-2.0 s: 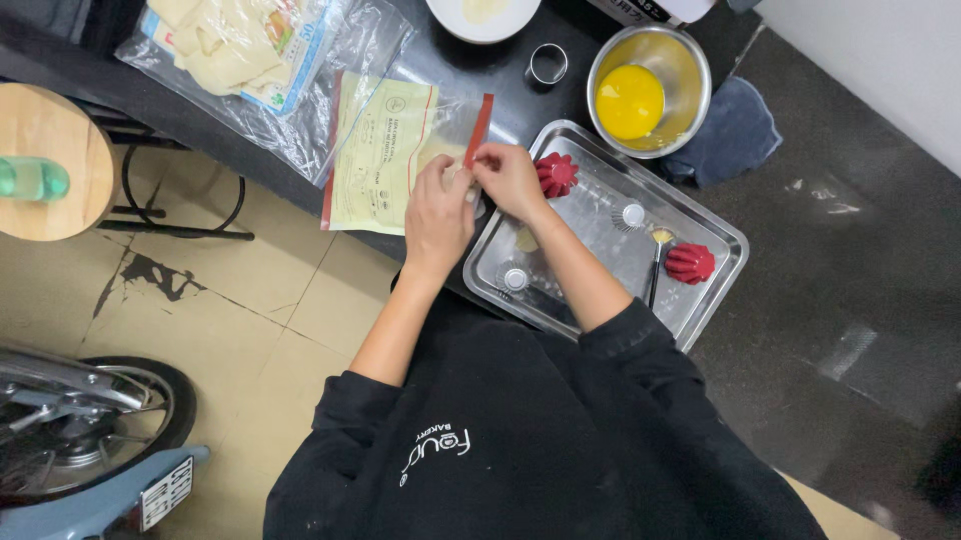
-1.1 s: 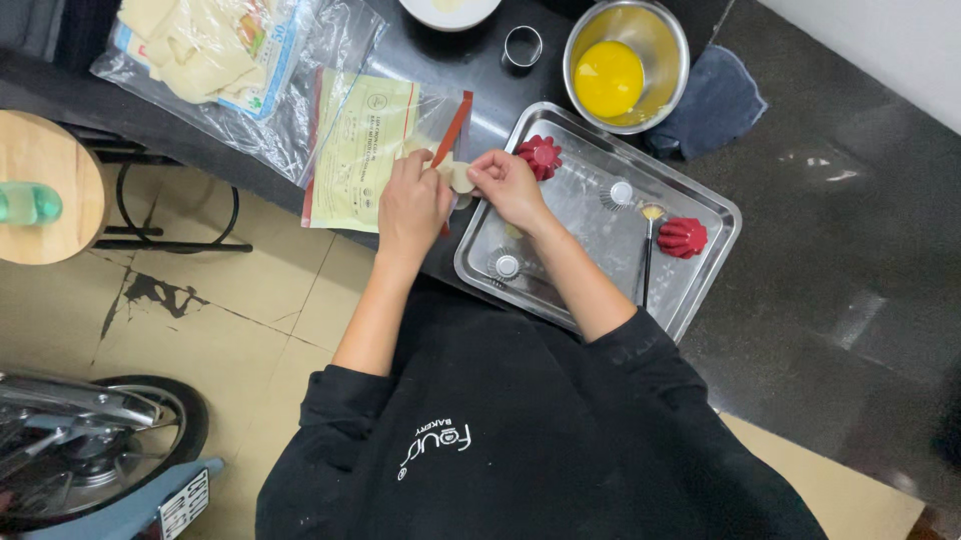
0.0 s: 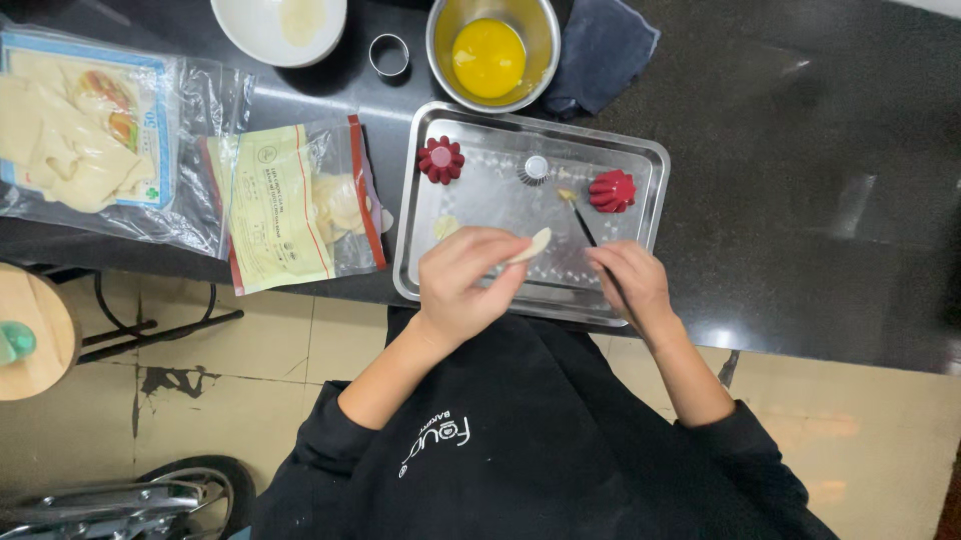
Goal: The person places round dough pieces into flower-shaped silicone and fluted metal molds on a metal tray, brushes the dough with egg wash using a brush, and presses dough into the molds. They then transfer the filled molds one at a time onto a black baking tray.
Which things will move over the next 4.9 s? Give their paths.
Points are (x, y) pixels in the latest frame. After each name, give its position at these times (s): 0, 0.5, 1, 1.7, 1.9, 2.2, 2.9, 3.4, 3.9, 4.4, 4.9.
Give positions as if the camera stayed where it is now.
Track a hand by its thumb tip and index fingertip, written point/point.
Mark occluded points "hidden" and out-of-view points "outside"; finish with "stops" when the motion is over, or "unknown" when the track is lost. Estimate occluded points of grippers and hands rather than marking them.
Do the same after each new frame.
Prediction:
black-handled brush: (598, 255) (629, 296) (649, 300) (652, 307) (653, 302) (661, 292) (665, 266) (635, 247) (553, 222) (562, 192) (583, 91)
round dough piece: (532, 246) (545, 224) (528, 241) (528, 245) (528, 245) (528, 246) (528, 243) (533, 247) (509, 230) (502, 242) (502, 242)
round dough piece: hidden hidden hidden hidden hidden hidden hidden hidden (488, 232) (435, 209) (435, 197)
left hand: (517, 256)/(518, 241) (526, 251)/(537, 233) (534, 270)/(539, 257) (541, 278)/(539, 264) (540, 278)/(538, 264) (540, 280)/(538, 266) (534, 272)/(538, 259) (531, 269)/(527, 259) (501, 244)/(495, 237) (446, 219)/(440, 200) (477, 255)/(473, 240)
right hand: (599, 265)/(594, 252) (553, 244)/(558, 231) (561, 262)/(557, 250) (559, 270)/(556, 256) (563, 272)/(557, 257) (564, 279)/(558, 259) (556, 271)/(557, 255) (545, 269)/(549, 247) (526, 229)/(525, 222) (549, 187)/(546, 197) (551, 74)/(553, 81)

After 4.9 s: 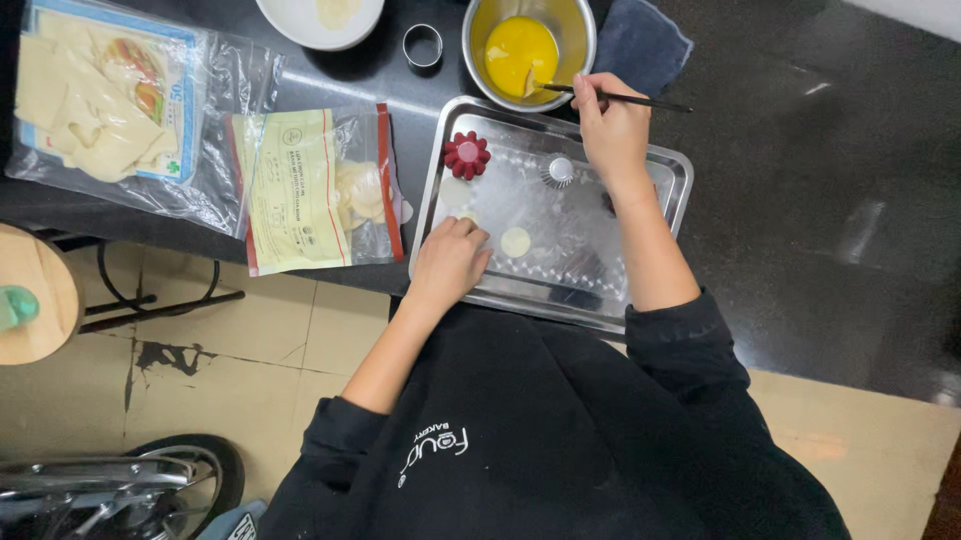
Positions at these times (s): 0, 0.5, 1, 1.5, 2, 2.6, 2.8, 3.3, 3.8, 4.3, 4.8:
black-handled brush: (608, 96) (614, 244) (625, 261) (641, 258) (686, 258) (625, 281) (610, 288) (620, 275) (616, 264) stops
round dough piece: (515, 241) (515, 241) (515, 241) (512, 243) (520, 228) (515, 230) (515, 230) (515, 230) (513, 235) (493, 279) (511, 246)
fluted metal tart mold: hidden hidden hidden hidden hidden hidden (463, 270) (454, 257) (467, 232) (478, 227) (504, 232)
left hand: (487, 253)/(485, 238) (473, 249)/(471, 234) (476, 246)/(476, 233) (495, 235)/(500, 232) (503, 239)/(514, 227) (470, 277)/(466, 247) (466, 283)/(464, 248) (484, 265)/(468, 250) (463, 234)/(465, 225) (462, 225)/(471, 219) (483, 231)/(496, 228)
right hand: (577, 77)/(578, 84) (579, 247)/(579, 245) (574, 250)/(576, 247) (594, 246)/(592, 245) (639, 244)/(634, 238) (562, 263)/(561, 256) (558, 272)/(560, 266) (606, 272)/(594, 248) (518, 228)/(523, 222) (507, 265)/(512, 256) (523, 236)/(539, 221)

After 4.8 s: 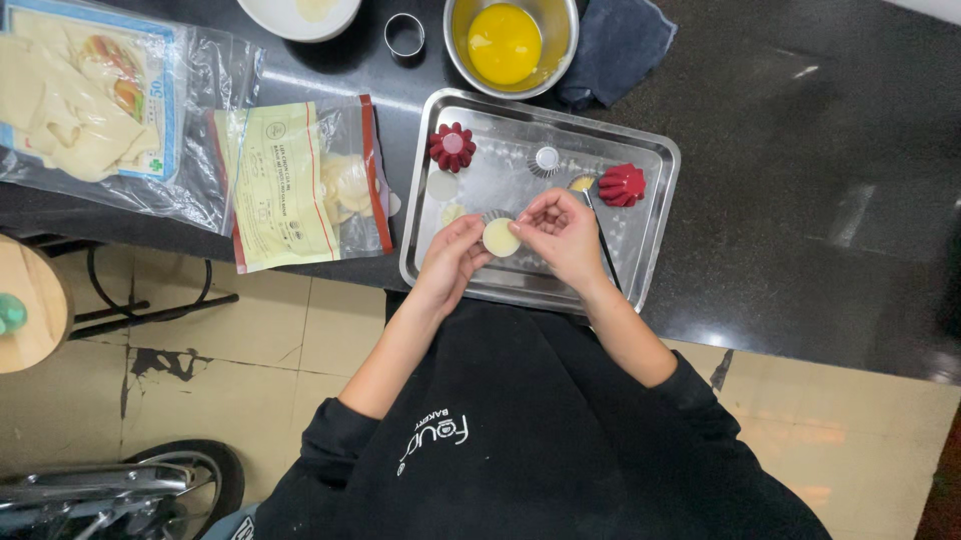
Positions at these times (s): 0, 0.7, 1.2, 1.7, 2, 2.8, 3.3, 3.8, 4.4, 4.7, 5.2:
fluted metal tart mold: (495, 225) (497, 230) (495, 229) (498, 223) (499, 224) (504, 255) (494, 262) hidden hidden hidden hidden
fluted metal tart mold: (545, 160) (547, 157) (541, 157) (566, 182) (567, 183) (523, 253) (507, 262) (499, 243) (502, 247) (485, 260) (485, 260)
left hand: (475, 224)/(487, 221) (506, 245)/(499, 220) (476, 221)/(487, 217) (499, 236)/(496, 214) (499, 236)/(496, 215) (526, 282)/(518, 242) (513, 281)/(505, 249) (505, 245)/(493, 225) (498, 265)/(503, 227) (408, 201)/(380, 175) (352, 208)/(345, 200)
right hand: (515, 228)/(530, 212) (546, 180)/(560, 146) (534, 173)/(551, 140) (586, 177)/(572, 158) (589, 181)/(576, 160) (523, 282)/(527, 232) (513, 292)/(515, 243) (601, 195)/(621, 153) (522, 189)/(524, 155) (486, 193)/(486, 182) (377, 183)/(369, 173)

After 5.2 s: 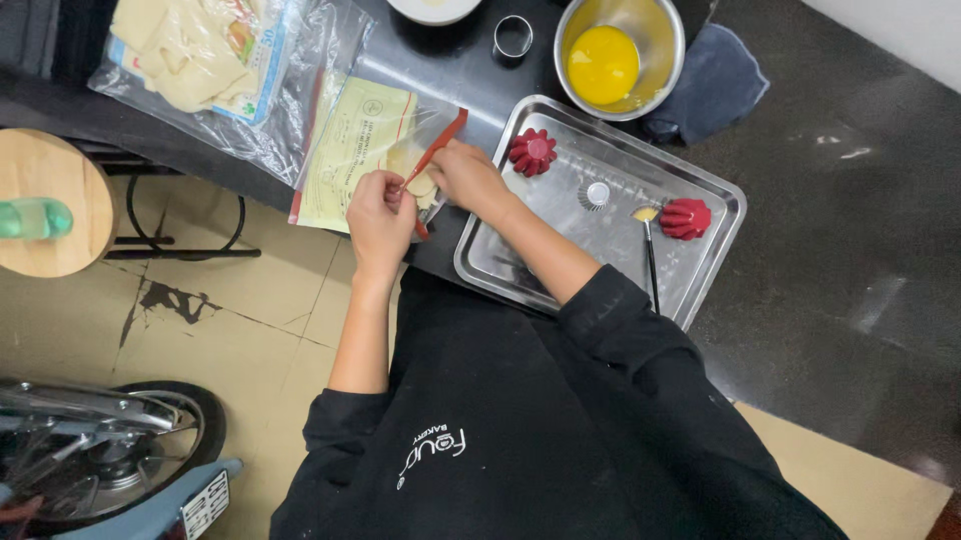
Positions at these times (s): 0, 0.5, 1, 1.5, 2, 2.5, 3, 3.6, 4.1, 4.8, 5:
black-handled brush: (652, 270) (652, 270) (652, 270) (644, 283) (725, 180) (692, 128) (676, 298) (727, 301) (739, 301) (706, 319) (688, 286)
round dough piece: hidden (434, 175) (451, 182) (574, 263) (570, 251) (570, 251) (570, 251) (562, 253) stops
left hand: (403, 190)/(398, 182) (419, 192)/(426, 167) (453, 192)/(454, 185) (566, 260)/(559, 256) (550, 246)/(545, 243) (532, 273)/(528, 258) (541, 243)/(530, 241) (547, 248)/(546, 242) (540, 256)/(545, 252) (540, 242)/(541, 237) (546, 253)/(551, 241)
right hand: (430, 172)/(424, 161) (440, 174)/(441, 174) (454, 175)/(452, 167) (630, 302)/(649, 273) (696, 193)/(699, 185) (647, 110)/(645, 115) (627, 291)/(627, 291) (660, 285)/(655, 288) (668, 290)/(666, 286) (619, 309)/(620, 305) (626, 294)/(624, 278)

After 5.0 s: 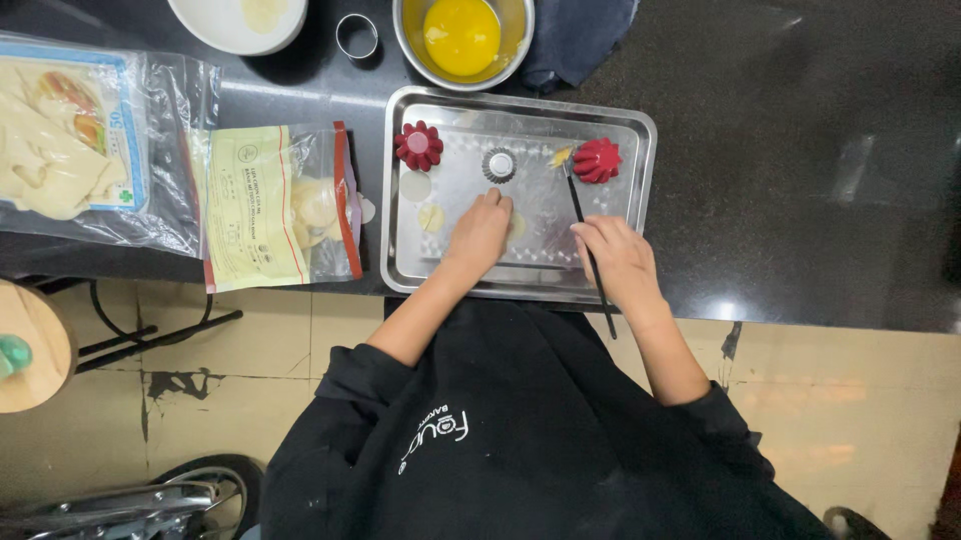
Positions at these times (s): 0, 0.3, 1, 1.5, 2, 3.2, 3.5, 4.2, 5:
black-handled brush: (586, 240) (571, 225) (568, 238) stops
round dough piece: (515, 225) (518, 228) (529, 232) (478, 240) (480, 255) (498, 211) (506, 208) stops
fluted metal tart mold: (461, 258) (461, 258) (461, 258) (461, 258) (461, 258) (490, 192) stops
fluted metal tart mold: (500, 165) (500, 165) (508, 155) (539, 149) (519, 224) (553, 252) (563, 256) (602, 202) (607, 187)
left hand: (503, 228)/(504, 215) (504, 227)/(513, 216) (512, 229)/(519, 217) (471, 235)/(469, 235) (475, 250)/(467, 250) (504, 217)/(487, 167) (513, 215)/(495, 167) (474, 196)/(486, 163) (506, 215)/(494, 164)
right hand: (587, 245)/(579, 230) (583, 229)/(564, 205) (512, 172)/(514, 131) (536, 157)/(532, 136) (521, 233)/(511, 212) (571, 268)/(552, 197) (587, 263)/(566, 194) (661, 184)/(598, 159) (658, 173)/(604, 147)

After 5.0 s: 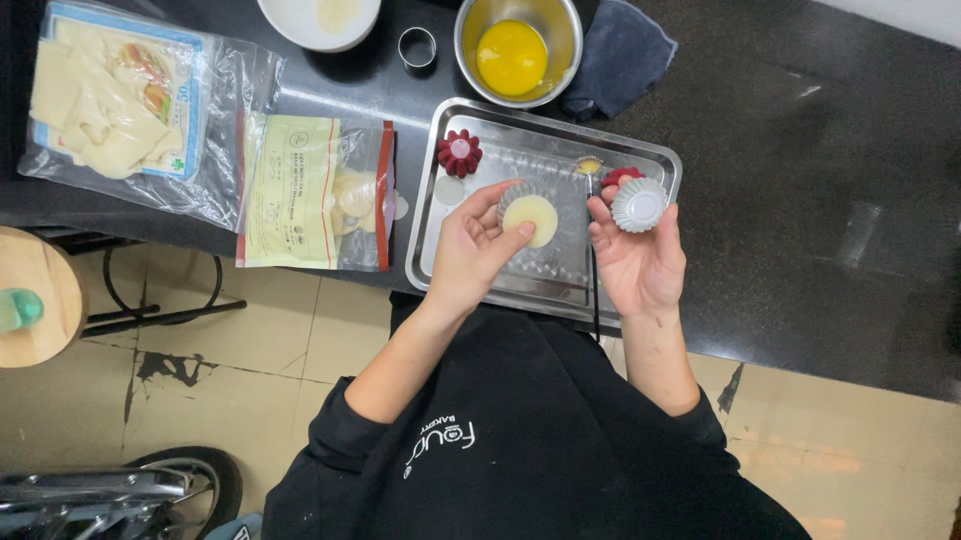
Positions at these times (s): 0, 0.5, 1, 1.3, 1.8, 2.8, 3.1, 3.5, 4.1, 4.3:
round dough piece: (530, 220) (538, 228) (539, 234) (547, 233) hidden hidden hidden hidden hidden hidden
fluted metal tart mold: (524, 208) (531, 214) (532, 218) (536, 219) (545, 270) hidden hidden hidden hidden hidden
fluted metal tart mold: (638, 206) (633, 226) (629, 232) (587, 247) (570, 270) (494, 223) (449, 203) (448, 195) (460, 219) (447, 209)
red flower-shaped silicone mold: (620, 181) (620, 181) (620, 181) (620, 181) (620, 181) (616, 189) (614, 188) (509, 175) (521, 194) (528, 177)
left hand: (530, 231)/(523, 182) (500, 213)/(528, 188) (541, 244)/(532, 193) (540, 243)/(535, 195) (570, 309)/(561, 257) (510, 234)/(490, 210) (462, 210)/(444, 189) (427, 176)/(434, 175) (456, 213)/(460, 199) (441, 201)/(443, 183)
right hand: (677, 209)/(628, 180) (602, 260)/(643, 196) (594, 263)/(643, 205) (564, 276)/(603, 223) (564, 299)/(575, 242) (604, 209)/(622, 169) (596, 208)/(617, 172) (500, 199)/(512, 156) (508, 215)/(523, 180) (513, 185)/(518, 161)

